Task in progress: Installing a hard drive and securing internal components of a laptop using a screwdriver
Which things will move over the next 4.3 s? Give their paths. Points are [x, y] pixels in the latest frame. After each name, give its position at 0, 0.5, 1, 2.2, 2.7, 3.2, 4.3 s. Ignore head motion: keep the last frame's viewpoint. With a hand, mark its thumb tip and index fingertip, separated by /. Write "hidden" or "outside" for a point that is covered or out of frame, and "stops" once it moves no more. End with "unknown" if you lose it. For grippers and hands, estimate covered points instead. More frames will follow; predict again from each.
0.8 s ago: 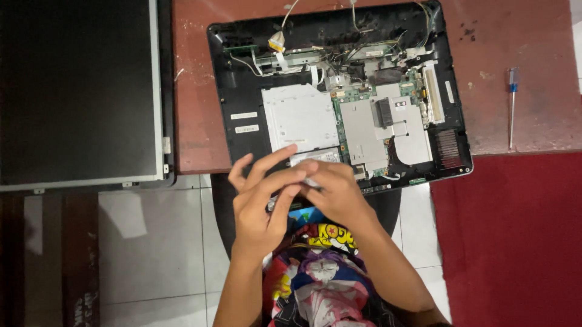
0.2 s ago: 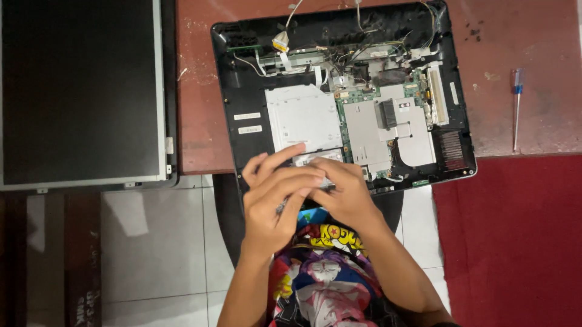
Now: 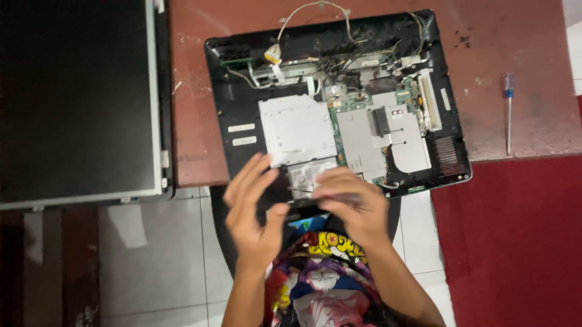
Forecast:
red-handled screwdriver: [333, 197] [526, 137] [477, 107] [474, 105] stops
white cable with yellow connector: [296, 11] [296, 11] [300, 7] [274, 40] stops
thin black internal cable: [342, 69] [342, 69] [342, 69] [342, 69] [341, 72] [365, 68] [382, 74]
left hand: [285, 204]/[277, 173] [261, 151]/[256, 144] [310, 19]/[294, 1] [204, 180]/[202, 178] [243, 171]/[237, 165] [259, 173]/[252, 165] [272, 171]/[258, 159]
right hand: [325, 204]/[328, 193] [518, 124]/[534, 127] [475, 114]/[486, 110] [479, 116]/[491, 109] [343, 88]/[349, 79] [367, 80]/[376, 60] [400, 90]/[396, 77]

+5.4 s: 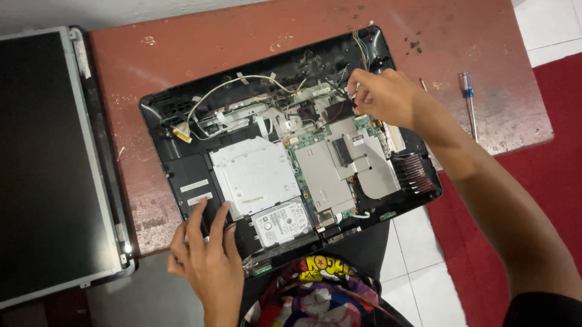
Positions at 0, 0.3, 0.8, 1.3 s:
right hand: [360, 109]/[354, 96] [363, 110]/[356, 98] [361, 118]/[359, 104] [363, 119]/[362, 106]

